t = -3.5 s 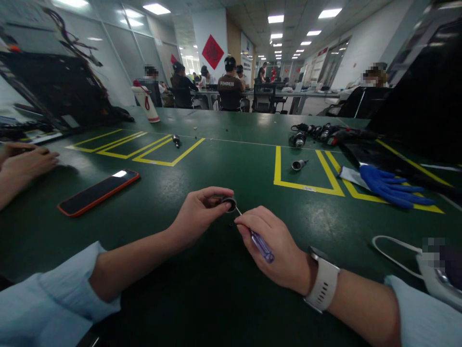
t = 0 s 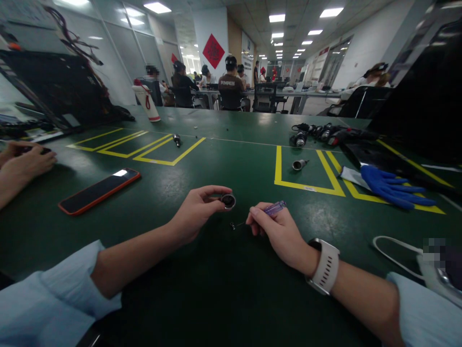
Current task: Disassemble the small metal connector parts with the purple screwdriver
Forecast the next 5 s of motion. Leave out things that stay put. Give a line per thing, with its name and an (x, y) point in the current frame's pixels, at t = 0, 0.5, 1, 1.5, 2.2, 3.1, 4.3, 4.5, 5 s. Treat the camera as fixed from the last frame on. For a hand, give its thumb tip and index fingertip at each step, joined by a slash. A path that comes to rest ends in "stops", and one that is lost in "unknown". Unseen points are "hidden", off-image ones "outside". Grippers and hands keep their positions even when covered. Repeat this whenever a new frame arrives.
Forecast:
purple-handled screwdriver: (263, 214) (260, 217) (262, 214) (265, 208) (264, 249) (261, 250) (261, 214) (271, 210) (264, 217)
cylindrical metal connector: (227, 201) (228, 202) (229, 204) (229, 203) (229, 214) (228, 213) (223, 202) (223, 202) (227, 206)
left hand: (230, 205)/(233, 191) (231, 206)/(234, 192) (232, 207)/(235, 193) (231, 207)/(234, 193) (236, 219)/(237, 204) (236, 218)/(236, 206) (228, 206)/(229, 192) (228, 206)/(229, 192) (231, 211)/(233, 198)
right hand: (250, 208)/(248, 226) (245, 211)/(244, 229) (249, 207)/(247, 225) (257, 197)/(254, 213) (246, 244)/(238, 248) (243, 243)/(235, 250) (246, 208)/(247, 229) (257, 202)/(252, 221) (247, 212)/(241, 223)

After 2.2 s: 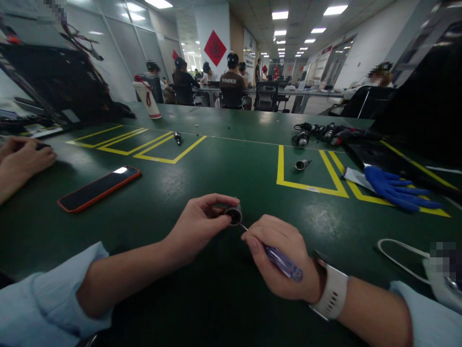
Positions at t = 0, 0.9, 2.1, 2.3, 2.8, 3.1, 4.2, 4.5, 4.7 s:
purple-handled screwdriver: (269, 252) (265, 253) (264, 215) (275, 211) (268, 218) (266, 219) (258, 236) (259, 240) (258, 241)
cylindrical metal connector: (233, 215) (232, 214) (226, 203) (226, 202) (230, 207) (229, 208) (231, 211) stops
left hand: (239, 220)/(239, 205) (238, 219)/(239, 206) (230, 207)/(231, 192) (230, 206)/(232, 192) (233, 211)/(235, 197) (234, 211)/(236, 199) (235, 212)/(239, 202) (233, 211)/(240, 203) (232, 211)/(240, 203)
right hand: (250, 246)/(241, 251) (246, 245)/(238, 253) (249, 209)/(250, 230) (260, 203)/(255, 222) (251, 213)/(245, 224) (250, 215)/(245, 228) (244, 232)/(233, 234) (244, 234)/(234, 239) (243, 237)/(234, 241)

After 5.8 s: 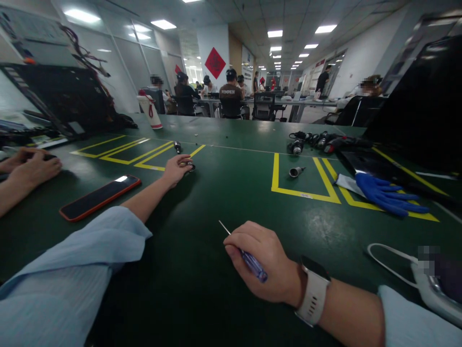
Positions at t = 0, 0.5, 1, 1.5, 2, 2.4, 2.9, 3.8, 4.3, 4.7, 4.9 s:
purple-handled screwdriver: (244, 254) (237, 282) (231, 279) (231, 285) (238, 282) (261, 219) (267, 212) (262, 215) (265, 215) (271, 210) (273, 214)
cylindrical metal connector: (295, 173) (295, 173) (300, 170) (295, 197) (265, 209) (235, 222) (239, 218) (238, 218) (236, 214) (229, 205) (227, 204)
left hand: (196, 167)/(193, 159) (224, 189)/(214, 201) (310, 178)/(298, 169) (298, 200)/(296, 192) (243, 233)/(254, 225) (246, 241)/(254, 223) (239, 218)/(256, 205) (239, 225)/(253, 212) (240, 230)/(250, 222) (234, 214)/(243, 204) (231, 205)/(238, 200)
right hand: (230, 252)/(223, 254) (223, 277)/(213, 270) (219, 309)/(207, 300) (225, 301)/(211, 298) (223, 280)/(212, 276) (247, 220)/(242, 214) (253, 215)/(251, 208) (251, 220)/(248, 213) (253, 217)/(250, 211) (261, 203)/(253, 207) (259, 203)/(254, 222)

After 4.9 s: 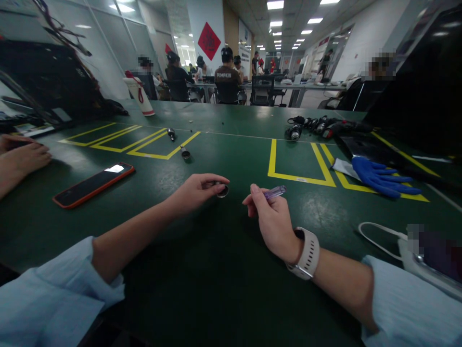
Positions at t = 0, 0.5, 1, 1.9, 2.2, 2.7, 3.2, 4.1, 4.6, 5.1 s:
purple-handled screwdriver: (266, 196) (266, 193) (266, 194) (260, 197) (256, 198) (264, 194) (252, 207) (248, 216) (246, 218) (248, 200)
cylindrical metal connector: (221, 189) (225, 194) (225, 195) (220, 186) (220, 188) (217, 188) (218, 193) (218, 196) (218, 196) (212, 185)
left hand: (225, 189)/(232, 185) (227, 204)/(239, 196) (226, 203)/(239, 195) (220, 181)/(224, 177) (219, 181)/(226, 178) (220, 191)/(223, 180) (224, 196)/(226, 183) (224, 198)/(225, 189) (223, 198)/(224, 189) (217, 191)/(217, 179)
right hand: (252, 185)/(247, 205) (256, 185)/(251, 191) (256, 186)/(252, 196) (248, 188)/(249, 204) (246, 191)/(247, 206) (254, 186)/(251, 198) (238, 202)/(233, 211) (232, 212)/(230, 219) (231, 214)/(229, 221) (239, 195)/(236, 207)

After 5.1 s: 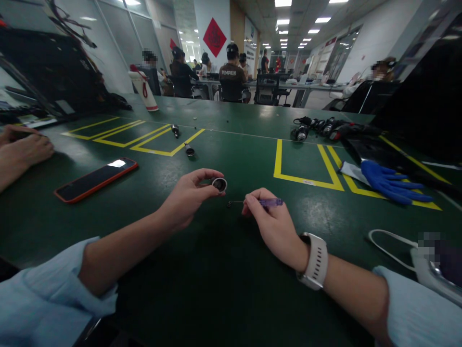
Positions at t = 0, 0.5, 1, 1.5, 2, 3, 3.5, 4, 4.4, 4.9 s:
purple-handled screwdriver: (258, 202) (254, 204) (266, 202) (257, 212) (252, 220) (261, 203) (255, 203) (267, 202) (259, 207) (256, 212)
cylindrical metal connector: (219, 184) (220, 187) (221, 188) (224, 193) (224, 196) (217, 186) (219, 187) (219, 186) (223, 192) (224, 196)
left hand: (225, 191)/(225, 179) (225, 193)/(226, 179) (224, 191)/(227, 181) (229, 195)/(233, 186) (229, 195)/(233, 187) (223, 191)/(226, 178) (223, 190)/(224, 178) (222, 191)/(226, 179) (226, 195)/(231, 184) (227, 194)/(235, 186)
right hand: (248, 196)/(245, 209) (244, 199)/(244, 212) (254, 195)/(251, 208) (243, 208)/(235, 212) (238, 217)/(232, 219) (248, 199)/(244, 208) (245, 198)/(243, 209) (253, 196)/(250, 209) (244, 203)/(236, 207) (241, 208)/(234, 213)

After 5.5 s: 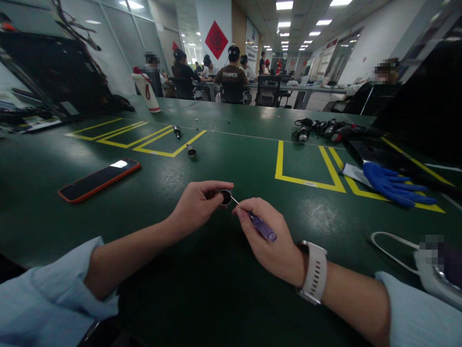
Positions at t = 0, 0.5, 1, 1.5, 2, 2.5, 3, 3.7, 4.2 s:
purple-handled screwdriver: (253, 218) (238, 231) (233, 236) (233, 230) (235, 230) (263, 196) (267, 190) stops
cylindrical metal connector: (192, 152) (192, 152) (192, 152) (192, 152) (192, 152) (192, 152) (192, 152) (197, 151) (218, 177)
cylindrical metal connector: (224, 197) (193, 181) (176, 174) (172, 176) (179, 174) (237, 157) (262, 162) (254, 159) (254, 159)
left hand: (225, 195)/(236, 187) (198, 184)/(206, 178) (168, 176)/(178, 169) (161, 156)/(169, 160) (188, 179)/(183, 168) (238, 164)/(238, 159) (266, 164)/(259, 153) (202, 153)/(198, 141) (229, 186)/(219, 177)
right hand: (241, 214)/(233, 217) (230, 235)/(222, 236) (231, 241)/(220, 240) (226, 235)/(218, 233) (225, 234)/(219, 234) (252, 193)/(244, 190) (256, 191)/(254, 184) (253, 197)/(252, 187) (254, 190)/(250, 190)

